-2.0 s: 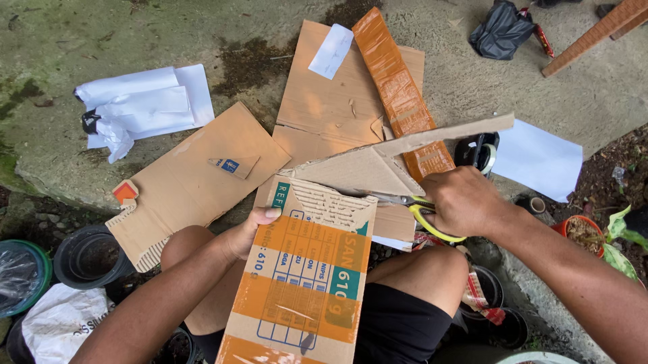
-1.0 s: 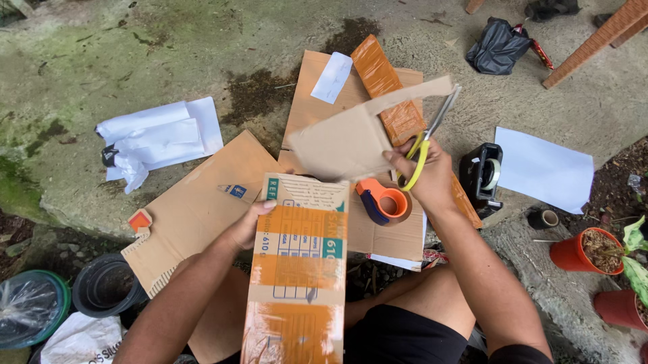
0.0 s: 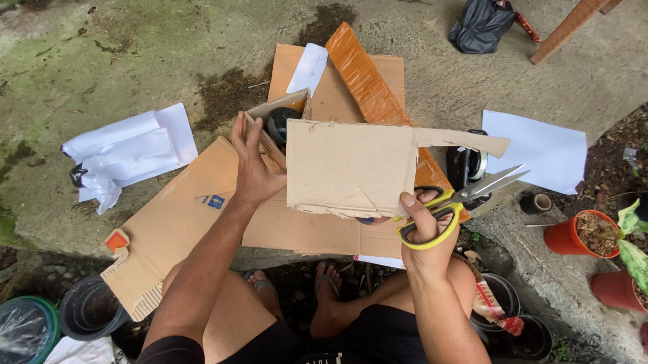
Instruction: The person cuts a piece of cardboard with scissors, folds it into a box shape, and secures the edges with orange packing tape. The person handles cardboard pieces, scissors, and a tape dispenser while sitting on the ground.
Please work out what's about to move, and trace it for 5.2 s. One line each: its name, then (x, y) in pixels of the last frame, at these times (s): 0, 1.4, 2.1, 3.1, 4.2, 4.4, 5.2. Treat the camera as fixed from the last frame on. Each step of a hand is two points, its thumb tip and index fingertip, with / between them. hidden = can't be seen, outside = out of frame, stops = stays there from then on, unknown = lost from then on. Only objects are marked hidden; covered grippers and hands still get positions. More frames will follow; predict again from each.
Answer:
yellow-handled scissors: (456, 201) (445, 210) (404, 251) (351, 280) (358, 284) (359, 286) (354, 267)
triangular cardboard box with orange tape: (275, 131) (253, 145) stops
cardboard piece with a long narrow strip: (354, 167) (308, 234) (253, 216) (273, 243) (280, 251) (281, 249) (275, 231)
left hand: (304, 168)/(258, 118) (298, 237)/(305, 223) (256, 229)/(265, 207) (272, 259)/(275, 235) (281, 267)/(285, 248) (283, 267)/(285, 248) (283, 252)/(284, 235)
right hand: (408, 201)/(425, 198) (375, 236)/(403, 194) (369, 274)/(387, 247) (337, 316)/(348, 293) (344, 316)/(365, 302) (348, 322)/(361, 305) (337, 295)/(357, 286)

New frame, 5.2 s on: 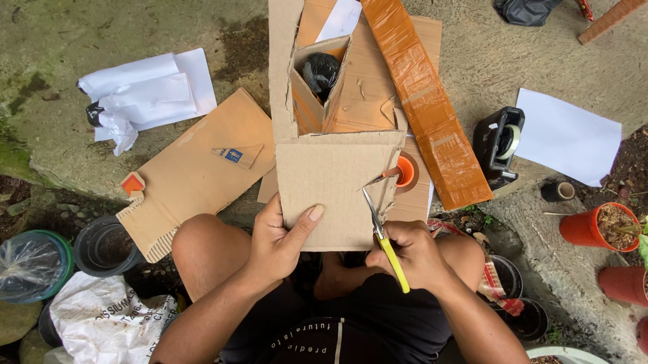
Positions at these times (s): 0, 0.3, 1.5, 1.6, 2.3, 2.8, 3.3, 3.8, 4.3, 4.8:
yellow-handled scissors: (382, 236) (378, 228) (379, 230) (380, 237) (448, 168) (413, 201) (462, 207) (394, 244) (382, 251) (374, 245)
cardboard piece with a long narrow strip: (329, 187) (326, 179) (330, 192) (318, 178) (328, 168) (355, 149) (357, 166) (330, 136) (340, 142) (341, 159)
left hand: (316, 212)/(317, 195) (314, 200)/(317, 184) (320, 215)/(322, 201) (310, 204)/(311, 189) (318, 203)/(321, 182) (328, 204)/(325, 174) (267, 184)/(275, 167) (289, 167)/(301, 157) (313, 188)/(315, 179) (312, 197)/(319, 195)
right hand: (364, 260)/(382, 255) (361, 238)/(368, 241) (363, 259)/(372, 238) (368, 269)/(369, 237) (394, 190)/(409, 175) (360, 211)/(372, 196) (401, 219)/(415, 190) (377, 250)/(384, 232) (383, 285)/(382, 272) (369, 276)/(367, 262)

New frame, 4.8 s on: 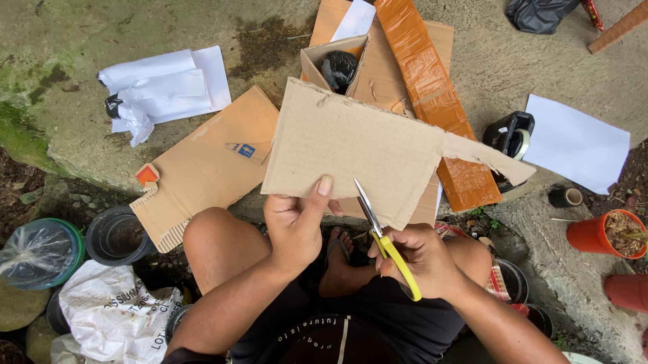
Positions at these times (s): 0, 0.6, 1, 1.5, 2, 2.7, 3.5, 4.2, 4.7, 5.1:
yellow-handled scissors: (382, 238) (380, 238) (378, 238) (376, 227) (372, 217) (376, 219) (388, 239) (429, 181) (492, 161) (376, 244)
cardboard piece with a long narrow strip: (354, 150) (355, 157) (358, 161) (359, 163) (357, 157) (367, 169) (370, 197) (372, 129) (322, 117) (320, 117)
left hand: (325, 186)/(332, 184) (325, 191)/(333, 192) (329, 196)/(339, 198) (329, 182)/(337, 177) (329, 174)/(337, 169) (337, 191)/(343, 182) (338, 201)/(344, 190) (346, 179)/(333, 165) (329, 168)/(330, 154) (331, 167)/(331, 159)
right hand: (376, 267)/(374, 255) (371, 261)/(377, 260) (365, 255)/(374, 255) (366, 245)/(375, 247) (363, 233)/(370, 229) (367, 243)/(369, 215) (382, 259)/(377, 221) (376, 197)/(388, 177) (438, 167)/(436, 167) (358, 277)/(369, 244)

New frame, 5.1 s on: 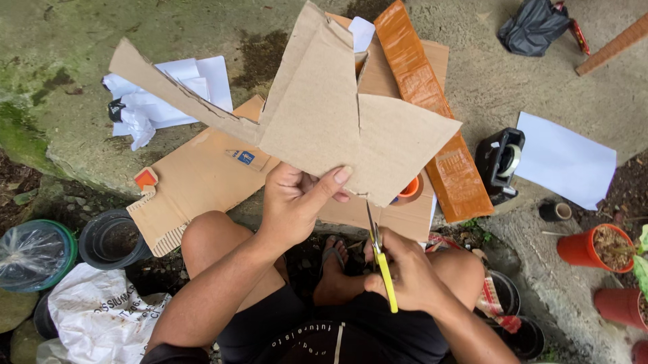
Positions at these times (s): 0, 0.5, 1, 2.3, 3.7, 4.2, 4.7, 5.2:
yellow-handled scissors: (379, 252) (377, 233) (380, 235) (382, 232) (382, 227) (357, 222) (441, 196) (433, 214)
cardboard piece with a long narrow strip: (329, 126) (336, 129) (332, 125) (337, 145) (335, 156) (306, 150) (329, 169) (335, 189)
small triangular cardboard piece: hidden hidden hidden hidden (405, 182) (360, 161) (385, 201) (383, 207)
left hand: (339, 174)/(339, 167) (345, 182)/(344, 174) (342, 180)/(340, 170) (345, 185)/(352, 182) (350, 197)/(359, 193) (319, 171)/(325, 172) (336, 203)/(343, 196) (326, 194)/(338, 195)
right hand: (361, 283)/(372, 252) (352, 258)/(369, 243) (361, 264)/(365, 245) (357, 244)/(368, 250) (355, 236)/(363, 247) (344, 240)/(346, 247) (388, 214)/(400, 195) (393, 213)/(407, 207)

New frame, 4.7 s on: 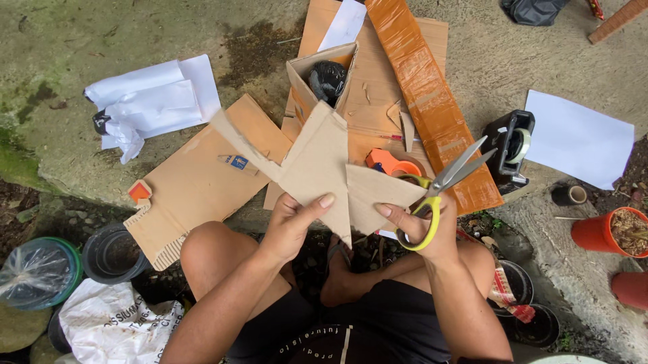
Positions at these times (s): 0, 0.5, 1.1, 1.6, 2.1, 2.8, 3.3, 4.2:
yellow-handled scissors: (433, 192) (425, 214) (459, 185) (412, 190) (378, 197) (357, 206) (321, 175) (321, 175)
triangular cardboard box with orange tape: (322, 84) (322, 84) (322, 84) (322, 84) (322, 84) (322, 84) (322, 84) (273, 83)
cardboard piece with a long narrow strip: (316, 167) (324, 187) (176, 153) (202, 159) stops
small triangular cardboard piece: (378, 195) (376, 202) (418, 189) (371, 190) (343, 222) (315, 188) (353, 195) (328, 209)
left hand: (326, 201)/(334, 192) (315, 192)/(328, 192) (194, 174)/(190, 164) (245, 169)/(247, 161) (321, 212)/(337, 190) (289, 193)/(286, 184) (325, 194)/(320, 175) (307, 137)/(229, 63)
right hand: (381, 209)/(393, 187) (386, 207)/(400, 200) (422, 199)/(423, 184) (378, 200)/(383, 181) (355, 225)/(352, 206) (360, 216)/(371, 199) (355, 198)/(357, 179) (326, 202)/(332, 197)

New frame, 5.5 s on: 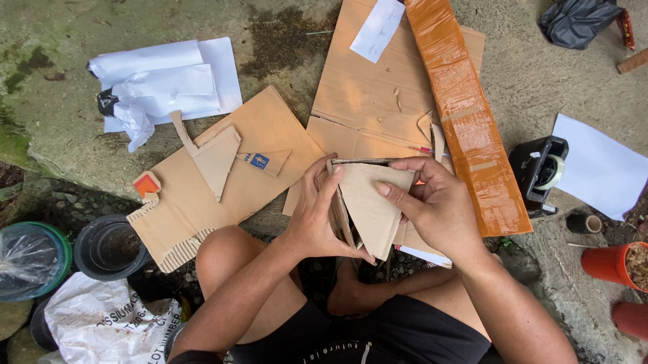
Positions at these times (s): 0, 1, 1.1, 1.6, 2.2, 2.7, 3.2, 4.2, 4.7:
small triangular cardboard piece: (374, 200) (365, 195) (366, 194) (369, 202) (423, 203) (380, 193) (380, 198) (380, 199) (403, 218)
left hand: (371, 260)/(338, 167) (372, 246)/(344, 174) (372, 246)/(345, 174) (372, 250)/(351, 181) (371, 252)/(327, 165) (371, 256)/(356, 181) (373, 256)/(359, 186) (376, 259)/(364, 185) (366, 263)/(358, 180)
right hand: (385, 188)/(392, 171) (368, 268)/(372, 207) (370, 266)/(371, 205) (374, 251)/(404, 194) (448, 205)/(457, 208) (398, 221)/(388, 202) (385, 239)/(382, 202) (384, 245)/(380, 206) (419, 256)/(414, 209)

